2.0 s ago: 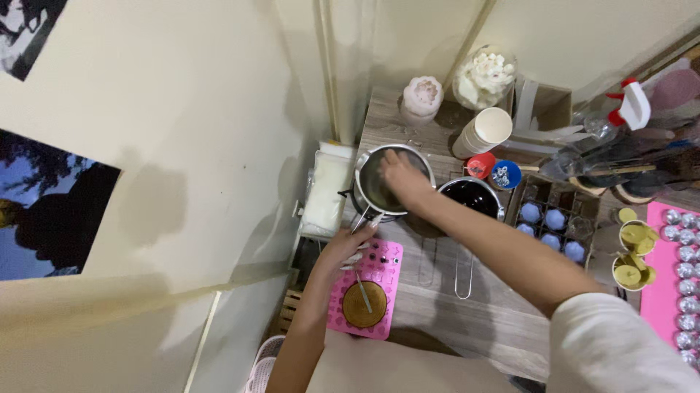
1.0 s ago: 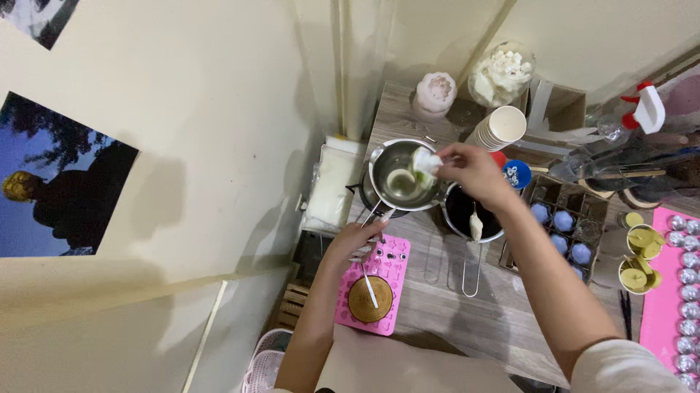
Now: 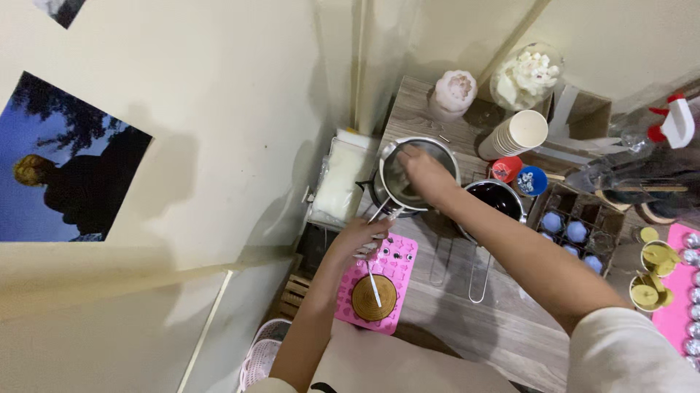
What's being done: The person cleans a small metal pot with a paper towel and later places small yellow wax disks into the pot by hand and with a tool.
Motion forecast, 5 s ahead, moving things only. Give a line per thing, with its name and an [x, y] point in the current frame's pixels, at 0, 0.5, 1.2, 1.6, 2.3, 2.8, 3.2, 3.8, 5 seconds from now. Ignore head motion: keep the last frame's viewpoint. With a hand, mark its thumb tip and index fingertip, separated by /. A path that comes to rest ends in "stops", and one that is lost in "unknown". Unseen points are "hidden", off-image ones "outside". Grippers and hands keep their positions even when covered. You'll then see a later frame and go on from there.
green-stained paper towel: [402, 158] [386, 168] [388, 181] [409, 161] [410, 184] [391, 169] [383, 176] [406, 182] [396, 177]
right hand: [411, 181]/[406, 171] [392, 174]/[396, 167] [394, 187]/[393, 179] [431, 177]/[419, 172] [413, 191]/[419, 179] [402, 177]/[399, 168] [389, 178]/[389, 175] [416, 200]/[420, 197] [403, 184]/[404, 177]

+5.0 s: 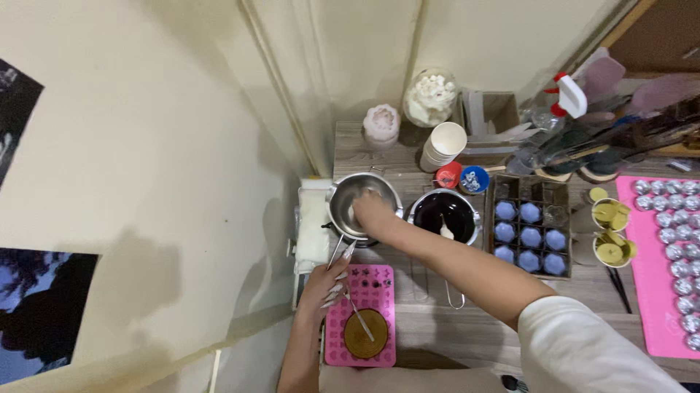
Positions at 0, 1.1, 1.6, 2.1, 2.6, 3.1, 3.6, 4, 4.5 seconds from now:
green-stained paper towel: [354, 212] [353, 208] [335, 214] [362, 201] [350, 216] [346, 199] [358, 208] [354, 212] [342, 218]
right hand: [362, 216]/[361, 210] [359, 207]/[358, 198] [339, 214]/[342, 209] [377, 208]/[375, 206] [355, 225]/[352, 220] [358, 208]/[352, 199] [365, 217]/[364, 214] [367, 222]/[360, 218] [352, 217]/[354, 216]

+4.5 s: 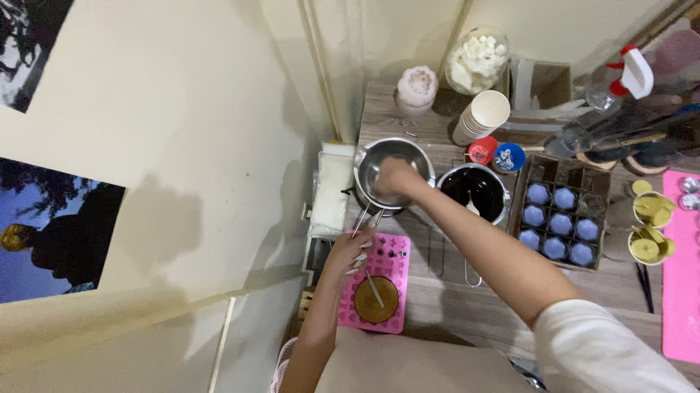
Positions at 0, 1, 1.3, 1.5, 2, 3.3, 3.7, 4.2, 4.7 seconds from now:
small steel melting pot: [394, 174] [393, 167] [400, 174] [407, 180] [527, 306] [518, 319] [535, 317] stops
green-stained paper towel: [376, 183] [556, 232] [541, 232] [536, 229] [676, 309] outside outside outside outside
left hand: [372, 225]/[370, 245] [381, 231]/[378, 238] [386, 234]/[376, 244] [392, 243]/[382, 248] [478, 344]/[460, 343] [510, 387]/[488, 352] outside/[523, 355] outside outside
right hand: [387, 184]/[389, 183] [590, 243]/[563, 220] [573, 243]/[546, 219] [570, 241]/[545, 219] outside/[690, 305] outside outside outside outside

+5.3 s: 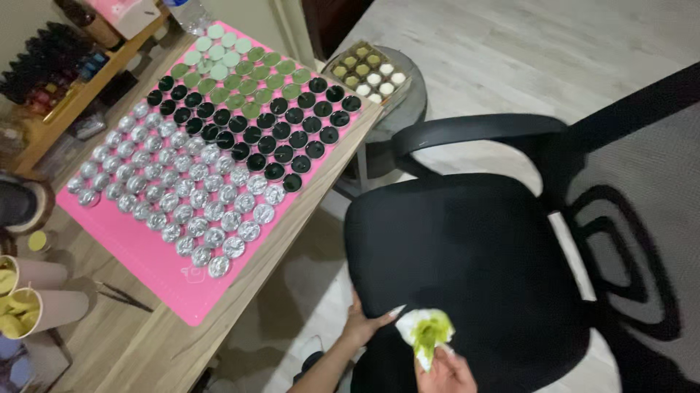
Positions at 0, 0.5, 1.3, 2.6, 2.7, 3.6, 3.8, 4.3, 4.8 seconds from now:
green-stained paper towel: [425, 332] [383, 291] [381, 268] [364, 263] [365, 250] hidden hidden hidden hidden
black office chair: [465, 278] [410, 237] stops
small cardboard box of used tissues: hidden hidden [282, 173] [314, 187] [326, 207] [354, 206] [356, 197] [338, 219] [338, 219]
left hand: [396, 315]/[357, 280] [366, 299]/[359, 282] [290, 197]/[274, 189] [303, 214]/[304, 202] [314, 228]/[312, 213] [334, 214]/[332, 204] [342, 205]/[335, 196] [331, 230]/[322, 224] [254, 365]/[260, 362]
right hand: [450, 345]/[435, 329] [406, 304]/[395, 290] [360, 268]/[357, 263] [381, 264]/[379, 256] [378, 258]/[377, 249] [358, 229]/[360, 226] [358, 228]/[367, 229] [344, 257]/[351, 249] [282, 352]/[287, 342]

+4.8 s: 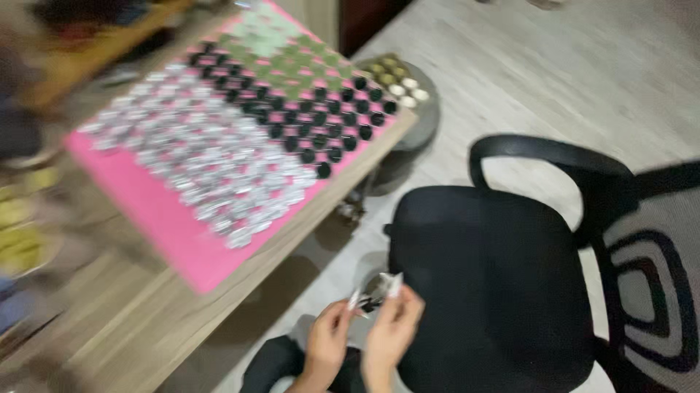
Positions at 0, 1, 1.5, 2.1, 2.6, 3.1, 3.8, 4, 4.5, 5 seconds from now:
paper cup for yellow wax disks: [16, 249] [16, 249] [16, 249] [53, 221] [62, 221] outside outside outside outside outside
left hand: [351, 306]/[356, 307] outside outside outside outside outside outside outside outside outside
right hand: [395, 295]/[399, 288] [121, 372]/[125, 378] [173, 318]/[191, 313] [138, 246]/[166, 209] [126, 236]/[152, 201] outside outside outside outside outside

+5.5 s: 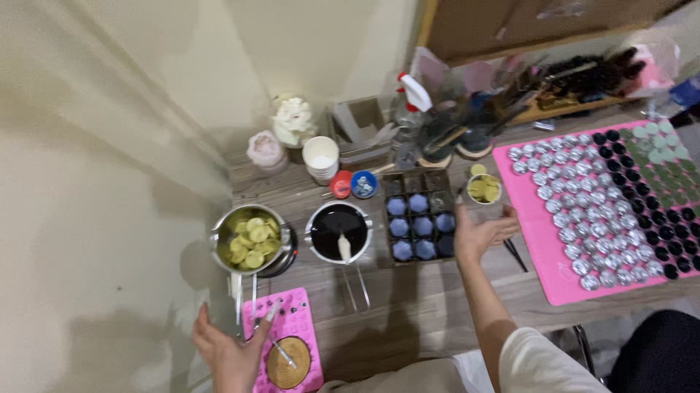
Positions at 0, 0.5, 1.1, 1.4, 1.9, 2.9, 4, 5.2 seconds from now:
paper cup for yellow wax disks: [483, 191] [483, 192] [484, 195] [528, 176] [313, 219] [251, 227] [292, 192] [311, 150]
left hand: [267, 322]/[199, 309] [286, 304]/[217, 286] [286, 297]/[220, 276] [281, 295]/[224, 278] [247, 273]/[224, 267] [270, 290]/[227, 287] [289, 286]/[267, 281] [251, 298]/[195, 289]
right hand: [458, 204]/[506, 203] [474, 198]/[505, 187] [469, 204]/[499, 188] [508, 192]/[544, 164] [311, 241]/[312, 202] [256, 248]/[245, 206] [299, 219]/[287, 181] [438, 189]/[461, 170]

